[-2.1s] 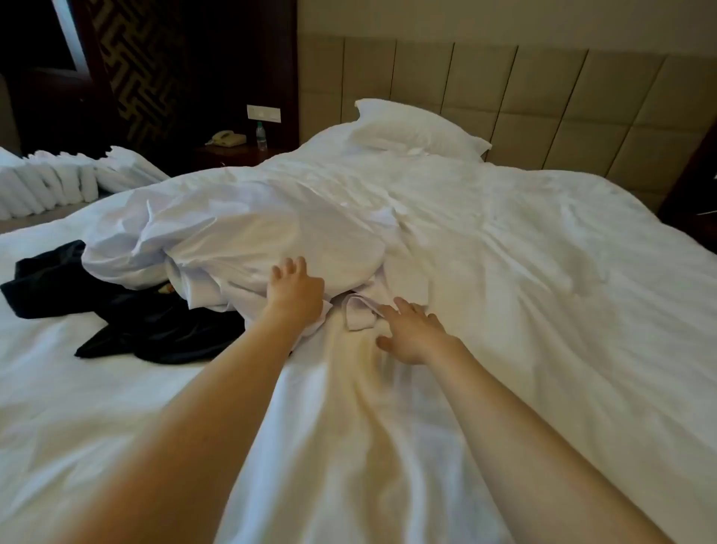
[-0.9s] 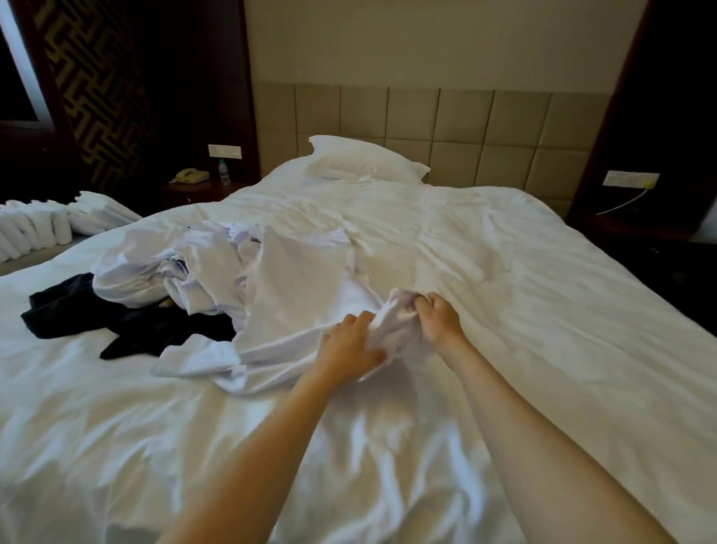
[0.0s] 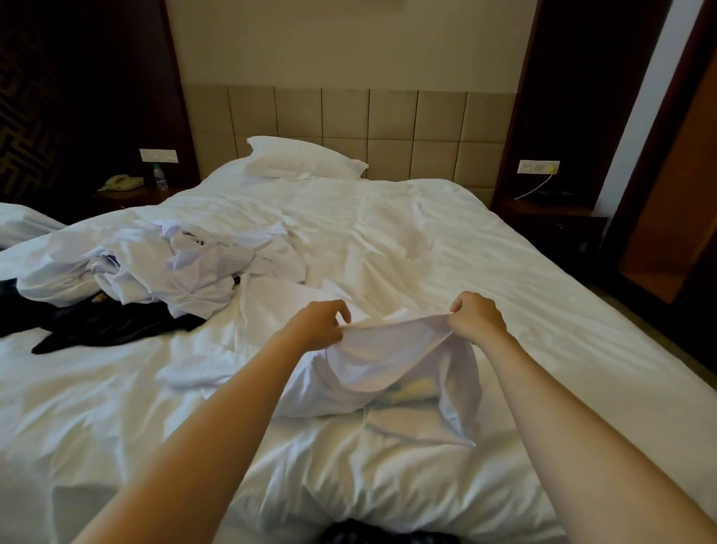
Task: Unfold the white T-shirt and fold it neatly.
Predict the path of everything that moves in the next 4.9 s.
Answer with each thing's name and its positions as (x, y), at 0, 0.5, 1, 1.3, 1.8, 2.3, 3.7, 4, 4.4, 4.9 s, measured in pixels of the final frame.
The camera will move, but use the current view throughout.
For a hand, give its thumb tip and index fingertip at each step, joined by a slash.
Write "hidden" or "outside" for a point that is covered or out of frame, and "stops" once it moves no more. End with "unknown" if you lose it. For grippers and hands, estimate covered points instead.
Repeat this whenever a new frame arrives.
white T-shirt with blue-green print: (358, 365) (365, 370) (367, 360) (366, 358) (354, 342) (355, 330) (368, 350) (365, 367) (367, 381) (370, 391)
left hand: (337, 332)/(347, 320) (298, 326)/(330, 341) (307, 309)/(298, 316) (298, 309)/(315, 297) (281, 267)/(282, 277) (273, 292)/(274, 292) (326, 229)/(340, 232) (377, 237)/(380, 248) (387, 253)/(385, 265) (388, 261)/(399, 269)
right hand: (459, 319)/(451, 315) (466, 305)/(440, 318) (469, 306)/(480, 298) (457, 291)/(457, 270) (459, 263)/(443, 270) (457, 232)/(464, 252) (417, 226)/(412, 230) (379, 225)/(375, 236) (382, 241)/(379, 245) (389, 257)/(380, 253)

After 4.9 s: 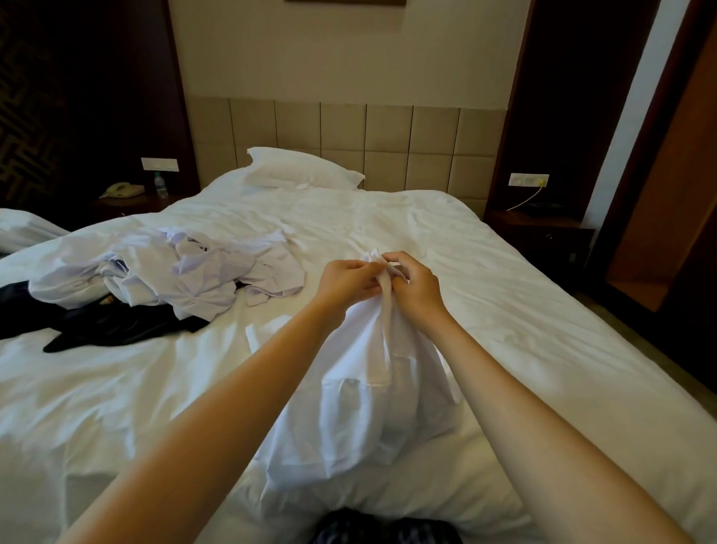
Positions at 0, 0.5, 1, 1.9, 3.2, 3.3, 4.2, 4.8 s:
white T-shirt with blue-green print: (364, 381) (364, 385) (367, 378) (383, 349) (421, 228) (434, 203) (414, 322) (368, 315)
left hand: (381, 265)/(391, 273) (383, 265)/(365, 263) (399, 259)/(393, 261) (383, 214)/(378, 221) (382, 30)/(383, 44) outside (398, 152)/(376, 139) (338, 136)/(326, 144)
right hand: (382, 262)/(374, 259) (391, 267)/(379, 260) (401, 263)/(404, 252) (407, 317)/(402, 302) (562, 105)/(538, 111) (606, 29)/(577, 40) (527, 181)/(523, 199) (484, 266)/(484, 268)

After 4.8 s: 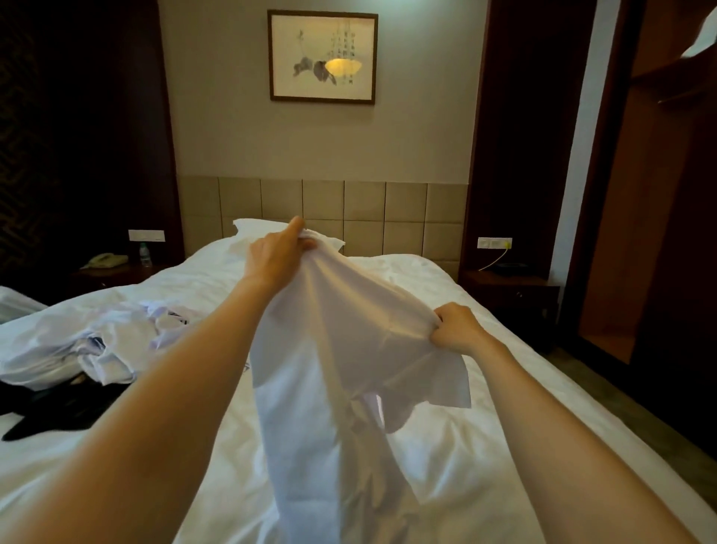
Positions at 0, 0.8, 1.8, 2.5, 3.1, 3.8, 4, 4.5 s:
white T-shirt with blue-green print: (336, 387) (341, 412) (369, 442) (374, 455) (374, 456) (367, 457) (365, 455) (355, 462)
left hand: (306, 231)/(297, 237) (305, 266)/(305, 258) (402, 331)/(393, 324) (403, 336)/(396, 331) (415, 347)/(413, 334) (405, 326)/(395, 317) (403, 324)/(392, 315) (377, 313)/(366, 310)
right hand: (440, 335)/(438, 338) (400, 310)/(398, 318) (411, 329)/(412, 338) (422, 346)/(427, 354) (425, 348)/(433, 360) (412, 352)/(410, 347) (400, 377)/(404, 370) (409, 424)/(404, 417)

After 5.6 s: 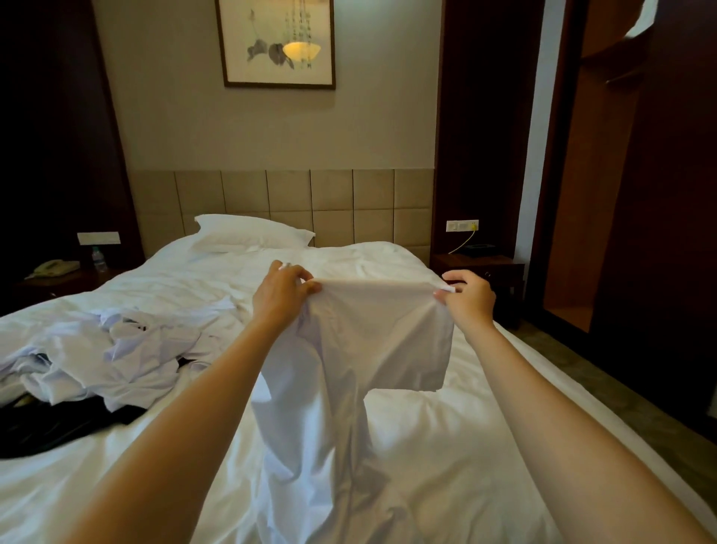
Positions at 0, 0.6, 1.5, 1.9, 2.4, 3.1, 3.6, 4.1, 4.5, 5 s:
white T-shirt with blue-green print: (330, 393) (350, 319) (350, 201) (353, 177) (325, 269) (322, 219) (338, 323) (351, 357) (357, 390) (359, 395)
left hand: (316, 276)/(308, 276) (274, 196)/(263, 165) outside outside (188, 51)/(200, 63) outside (278, 213)/(281, 211) (314, 289)/(316, 284) (316, 350)/(318, 339) (390, 352)/(385, 341)
right hand: (437, 288)/(442, 277) (515, 227)/(514, 223) (597, 38)/(610, 35) outside (567, 99)/(560, 98) (606, 32)/(611, 31) (483, 235)/(492, 233) (444, 305)/(450, 299) (434, 336)/(445, 342) (427, 341)/(426, 339)

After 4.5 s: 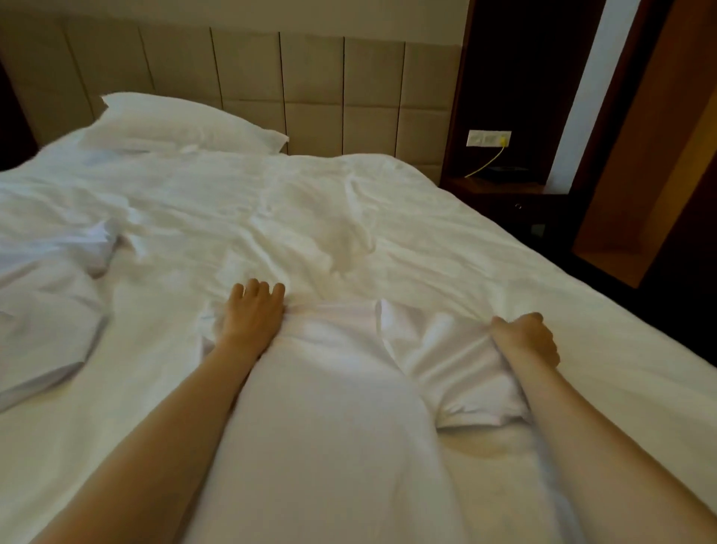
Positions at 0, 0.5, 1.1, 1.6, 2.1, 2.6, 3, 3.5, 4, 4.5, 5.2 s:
white T-shirt with blue-green print: (336, 437) (340, 472) (334, 489) (299, 504) (314, 503) outside outside outside outside outside outside
left hand: (257, 336)/(261, 315) (412, 358)/(401, 328) (346, 355)/(335, 317) (254, 332)/(277, 331) (292, 371)/(248, 321) outside/(222, 470) outside unknown
right hand: (500, 319)/(519, 330) (501, 340)/(497, 335) (467, 317)/(476, 307) (316, 315)/(313, 299) (326, 372)/(348, 339) outside/(424, 490) outside unknown

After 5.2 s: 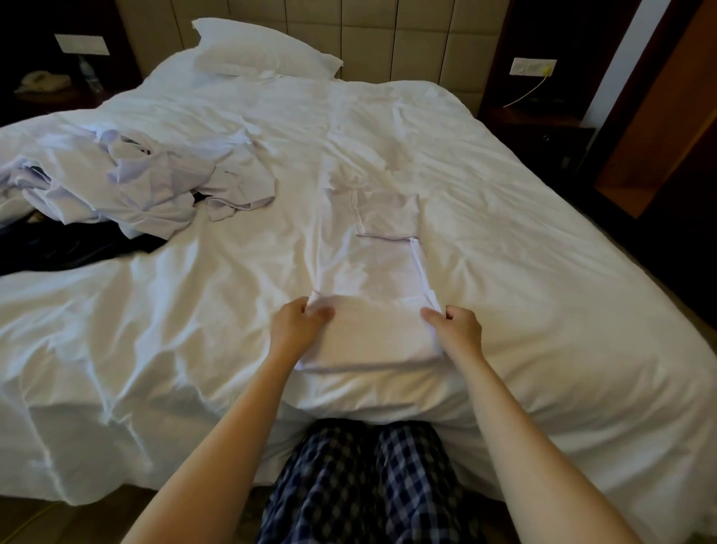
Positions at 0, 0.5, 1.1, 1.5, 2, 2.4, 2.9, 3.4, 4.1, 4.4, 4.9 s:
white T-shirt with blue-green print: (370, 283) (372, 283) (372, 291) (371, 292) (370, 282) (375, 300) (372, 304) (373, 304) (371, 300) (369, 294) (378, 292)
left hand: (331, 305)/(320, 308) (323, 304)/(307, 301) (340, 232)/(322, 224) (340, 196)/(332, 204) (347, 187)/(341, 184) (335, 229)/(335, 221) (323, 264)/(329, 259) (378, 225)/(379, 209) (337, 245)/(332, 250) (327, 212)/(318, 219) (354, 228)/(365, 250)
right hand: (424, 312)/(447, 328) (425, 316)/(436, 325) (405, 239)/(424, 234) (394, 213)/(404, 222) (399, 196)/(404, 195) (414, 241)/(412, 226) (425, 262)/(415, 257) (418, 225)/(428, 229) (413, 227)/(415, 223) (406, 208)/(395, 200) (411, 205)/(399, 202)

